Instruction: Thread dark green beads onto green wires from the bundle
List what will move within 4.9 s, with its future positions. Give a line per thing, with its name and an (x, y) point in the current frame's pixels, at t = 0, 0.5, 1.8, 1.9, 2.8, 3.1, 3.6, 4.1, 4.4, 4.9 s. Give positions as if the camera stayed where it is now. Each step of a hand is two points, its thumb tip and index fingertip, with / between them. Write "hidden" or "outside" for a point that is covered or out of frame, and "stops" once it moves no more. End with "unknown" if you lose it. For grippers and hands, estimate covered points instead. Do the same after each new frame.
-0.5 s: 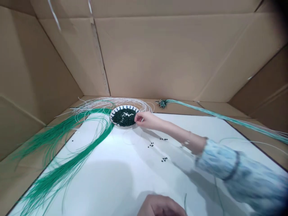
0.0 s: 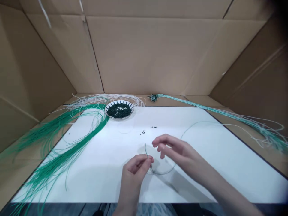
thin green and white wire pair: (191, 125) (188, 130) (187, 134) (187, 135) (187, 135) (187, 136) (193, 133) (206, 134) (214, 136) (215, 137)
left hand: (151, 156)/(151, 159) (151, 162)/(150, 157) (145, 159)/(146, 164) (145, 159)/(146, 164) (147, 159)/(149, 165) (148, 160)/(147, 169) (157, 165)/(156, 175) (172, 164)/(173, 168) (151, 145)/(151, 144) (153, 142)/(156, 144)
right hand: (155, 140)/(151, 145) (154, 158)/(154, 164) (150, 164)/(149, 171) (150, 165)/(149, 171) (150, 165)/(150, 174) (149, 164)/(149, 174) (158, 164)/(161, 175) (181, 161)/(181, 171) (189, 157)/(188, 166) (189, 160)/(188, 169)

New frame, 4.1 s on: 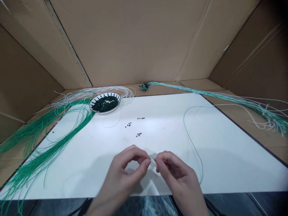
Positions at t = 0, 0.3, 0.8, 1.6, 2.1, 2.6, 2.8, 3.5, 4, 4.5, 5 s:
thin green and white wire pair: (185, 124) (197, 125) (199, 126) (198, 125) (197, 124) (196, 124) (196, 124) (195, 124) (196, 124) (196, 124) (198, 124)
left hand: (146, 159)/(147, 163) (133, 139)/(135, 137) (137, 135)/(141, 137) (139, 137)/(140, 135) (134, 137)/(139, 140) (133, 137)/(137, 141) (132, 137)/(137, 142) (132, 138)/(137, 140) (135, 138)/(138, 138) (140, 135)/(144, 138) (144, 135)/(147, 139)
right hand: (155, 156)/(156, 165) (168, 150)/(167, 158) (168, 153)/(167, 162) (167, 155)/(168, 163) (168, 155)/(168, 164) (167, 156)/(167, 164) (167, 155)/(166, 164) (167, 155)/(166, 163) (167, 154)/(166, 163) stops

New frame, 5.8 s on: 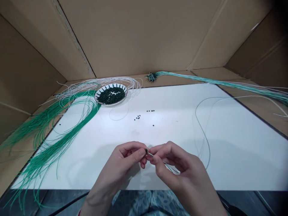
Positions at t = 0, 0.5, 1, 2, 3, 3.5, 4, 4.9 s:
thin green and white wire pair: (199, 122) (185, 124) (179, 125) (180, 125) (183, 125) stops
small bunch of dark green beads: (146, 151) (137, 154) (135, 156) (136, 159) (137, 161) stops
left hand: (149, 148)/(150, 153) (141, 153)/(141, 155) (138, 157)/(138, 156) (141, 157)/(138, 163) (142, 160)/(137, 163) (143, 160)/(138, 163) (141, 162)/(138, 166) (142, 161)/(139, 165)
right hand: (152, 156)/(155, 167) (142, 161)/(148, 170) (137, 162)/(143, 171) (138, 166)/(147, 171) (139, 167)/(148, 175) (142, 167)/(148, 174) stops

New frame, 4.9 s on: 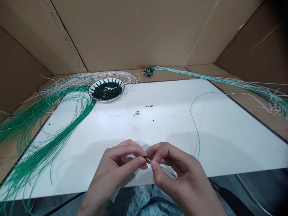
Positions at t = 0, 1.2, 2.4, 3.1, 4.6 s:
small bunch of dark green beads: (145, 158) (147, 154) (141, 149) (142, 151) (147, 161)
left hand: (149, 157)/(147, 161) (148, 152)/(147, 157) (144, 147)/(142, 149) (146, 151)/(143, 154) (148, 160)/(149, 167)
right hand: (150, 164)/(157, 171) (146, 155)/(149, 163) (151, 155)/(149, 159) (152, 155)/(150, 160) (158, 163)/(155, 173)

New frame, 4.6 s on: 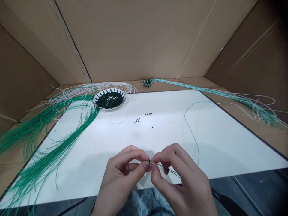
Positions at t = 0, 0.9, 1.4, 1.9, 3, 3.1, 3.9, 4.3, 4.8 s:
thin green and white wire pair: (187, 122) (193, 125) (190, 125) (189, 126) (187, 126) (188, 127) (188, 124) (187, 125) (192, 128)
small bunch of dark green beads: (149, 161) (146, 163) (148, 165) (150, 164) (165, 176) hidden hidden hidden (155, 166)
left hand: (150, 161)/(151, 166) (149, 164)/(146, 163) (151, 164)/(148, 165) (150, 161)/(147, 167) (146, 159)/(142, 162) (147, 160)/(142, 158) (138, 145)/(135, 141) (143, 147)/(140, 143) (160, 162)/(155, 157)
right hand: (158, 163)/(156, 171) (148, 163)/(152, 170) (148, 166)/(151, 168) (148, 163)/(149, 166) (146, 165)/(145, 159) (146, 160)/(146, 168) (146, 142)/(148, 147) (162, 145)/(164, 150) (161, 175)/(169, 186)

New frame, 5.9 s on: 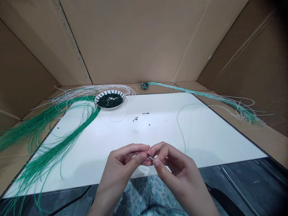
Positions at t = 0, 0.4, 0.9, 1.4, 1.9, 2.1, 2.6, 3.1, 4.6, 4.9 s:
small bunch of dark green beads: (148, 155) (148, 156) (148, 159) (148, 151) (149, 149) (150, 150) (148, 153) (150, 156) stops
left hand: (152, 151)/(149, 148) (150, 151)/(150, 149) (150, 153)/(152, 152) (150, 147)/(147, 144) (153, 148)/(149, 142) (152, 148)/(149, 143) (150, 151)/(151, 147) (150, 153)/(153, 151) stops
right hand: (149, 160)/(159, 169) (148, 160)/(158, 168) (148, 163)/(158, 170) (148, 150)/(151, 158) (150, 145)/(152, 155) (151, 148)/(155, 159) (150, 153)/(155, 164) (151, 152)/(158, 165) (150, 153)/(156, 164) (149, 153)/(155, 164)

